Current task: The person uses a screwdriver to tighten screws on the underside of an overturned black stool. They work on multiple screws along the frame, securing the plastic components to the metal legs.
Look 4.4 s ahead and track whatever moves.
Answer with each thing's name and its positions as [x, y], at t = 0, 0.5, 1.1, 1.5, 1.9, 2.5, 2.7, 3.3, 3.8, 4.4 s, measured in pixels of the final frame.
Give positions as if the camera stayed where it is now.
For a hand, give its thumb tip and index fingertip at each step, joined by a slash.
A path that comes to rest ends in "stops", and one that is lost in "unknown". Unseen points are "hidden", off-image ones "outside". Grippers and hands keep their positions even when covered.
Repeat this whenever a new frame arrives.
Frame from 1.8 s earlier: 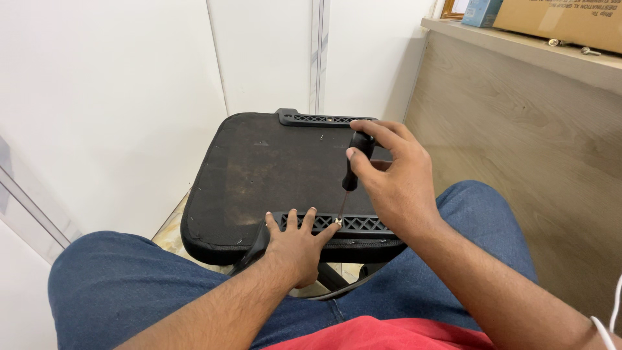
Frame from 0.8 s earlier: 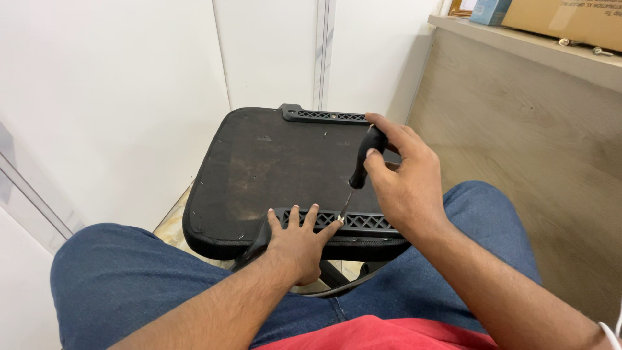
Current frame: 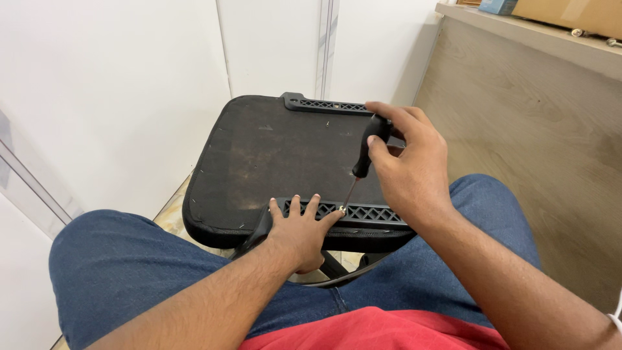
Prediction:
black-handled screwdriver: [363, 163] [363, 163] [364, 162] [363, 162] [363, 162] [386, 143] [376, 129] [415, 228] stops
left hand: [307, 259]/[338, 211] [312, 249]/[316, 204] [324, 253]/[332, 208] [341, 264]/[348, 214] [345, 272]/[346, 208] [347, 269]/[345, 209] [347, 267]/[345, 207] [325, 250]/[324, 214] [329, 252]/[328, 206] [330, 254]/[328, 208]
right hand: [374, 138]/[368, 107] [376, 137]/[375, 101] [379, 138]/[374, 105] [372, 135]/[368, 111] [370, 141]/[368, 107] [393, 119]/[407, 79] [367, 136]/[356, 103] [341, 221]/[330, 204] [344, 215]/[346, 208] [350, 207]/[346, 201]

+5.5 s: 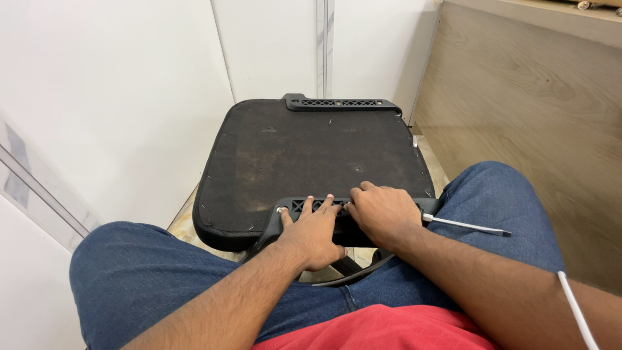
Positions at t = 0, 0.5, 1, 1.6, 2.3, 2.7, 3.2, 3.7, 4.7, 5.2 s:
black-handled screwdriver: [428, 218] [429, 213] [396, 134] [399, 156] [377, 158] [358, 159] [361, 153] stops
left hand: [341, 255]/[336, 208] [339, 256]/[333, 206] [338, 257]/[337, 209] [338, 262]/[343, 203] [327, 261]/[344, 205] [338, 264]/[345, 204] [338, 264]/[341, 206] [322, 259]/[341, 207] [318, 246]/[342, 210] [315, 253]/[344, 209]
right hand: [349, 206]/[361, 205] [347, 195]/[346, 178] [427, 89]/[434, 69] [423, 119]/[437, 104] [379, 128]/[401, 103] [352, 135]/[350, 99] [365, 125]/[358, 91] [354, 125]/[354, 88] [349, 123]/[352, 103] [365, 122]/[361, 98]

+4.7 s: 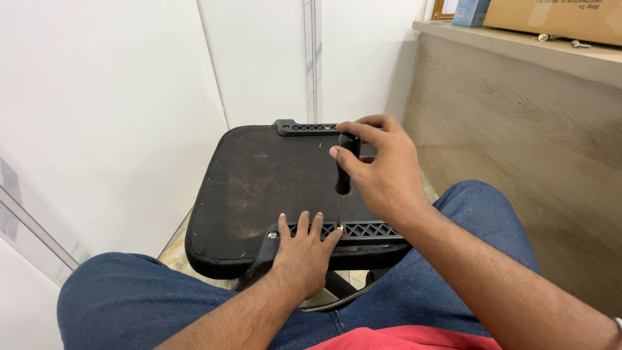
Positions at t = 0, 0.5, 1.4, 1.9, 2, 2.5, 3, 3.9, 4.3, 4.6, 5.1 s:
left hand: [312, 270]/[335, 232] [309, 277]/[337, 232] [344, 293]/[342, 231] stops
right hand: [338, 151]/[340, 133] [352, 150]/[348, 128] [341, 157]/[345, 137] [344, 144]/[346, 124] [340, 151]/[347, 131] [342, 152]/[340, 131] [350, 153]/[341, 129] [341, 157]/[338, 140] [336, 154]/[337, 138] [356, 150]/[345, 131] [351, 156]/[339, 131]

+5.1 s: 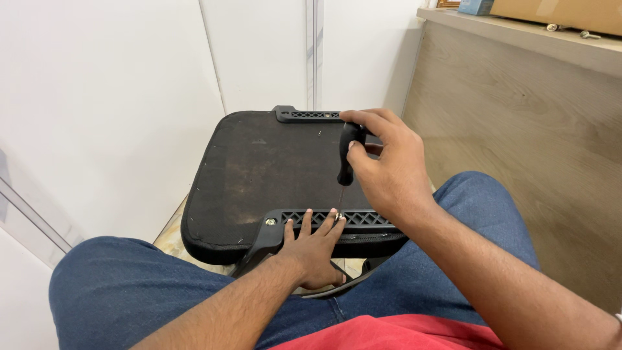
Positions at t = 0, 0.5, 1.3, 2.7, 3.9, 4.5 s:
black-handled screwdriver: [346, 170] [347, 172] [353, 172] [348, 173] [365, 157] [401, 217]
left hand: [342, 283]/[341, 219] [341, 283]/[341, 221] [343, 282]/[341, 219] [342, 281]/[342, 221] [324, 253]/[310, 210] [324, 261]/[313, 214]
right hand: [354, 143]/[342, 117] [355, 144]/[343, 120] [348, 140]/[350, 121] [354, 143]/[344, 119] [356, 167]/[354, 153] [332, 221]/[340, 211]

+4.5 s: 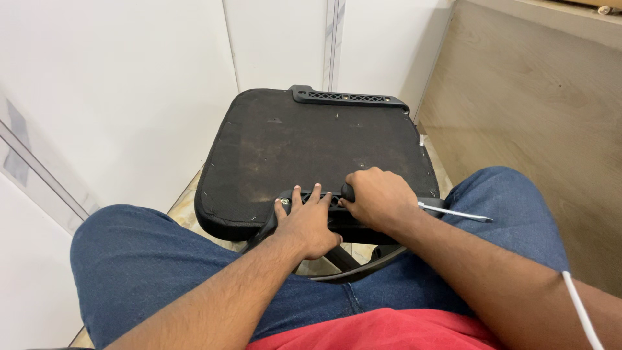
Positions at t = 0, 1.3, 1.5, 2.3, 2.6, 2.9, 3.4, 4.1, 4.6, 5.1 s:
black-handled screwdriver: [418, 204] [421, 205] [422, 207] [399, 179] [397, 185] [397, 186] [337, 190] [363, 145] [452, 150] [472, 163]
silver screw: hidden hidden hidden [340, 168] [339, 174] [326, 186] [320, 199] [345, 191] stops
left hand: [336, 243]/[326, 196] [334, 244]/[327, 194] [332, 244]/[328, 195] [342, 174]/[349, 170] [333, 172]/[343, 177] [322, 187]/[324, 184] [320, 201]/[311, 182] [329, 234]/[328, 197] [345, 262]/[349, 202] [356, 264]/[355, 203]
right hand: [346, 203]/[355, 194] [362, 205]/[363, 197] [363, 205]/[361, 197] [347, 169]/[348, 157] [344, 177]/[343, 167] [348, 176]/[347, 166] [327, 203]/[331, 194] [354, 154]/[355, 146] [463, 108]/[473, 133] [489, 119]/[498, 148]

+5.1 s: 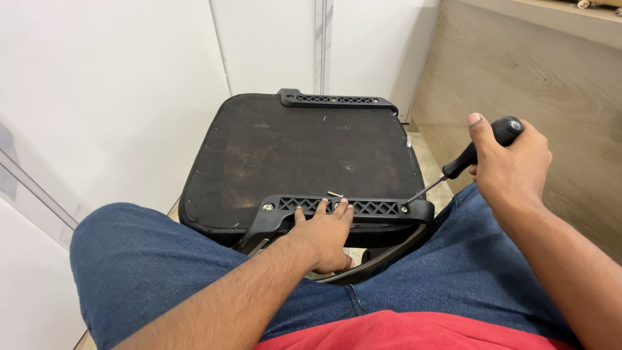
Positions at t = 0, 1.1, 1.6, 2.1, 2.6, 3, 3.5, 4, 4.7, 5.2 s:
black-handled screwdriver: [461, 162] [445, 166] [437, 164] [439, 166] [443, 162] [442, 164] [444, 165] [433, 160] [441, 158] [428, 160]
right hand: [474, 118]/[485, 146] [458, 132]/[466, 130] [445, 131]/[464, 123] [447, 129]/[468, 121] [452, 127]/[473, 117] [448, 128]/[471, 120] [455, 130]/[468, 120] [434, 138]/[441, 113] [445, 135]/[475, 107] [423, 140]/[443, 116]

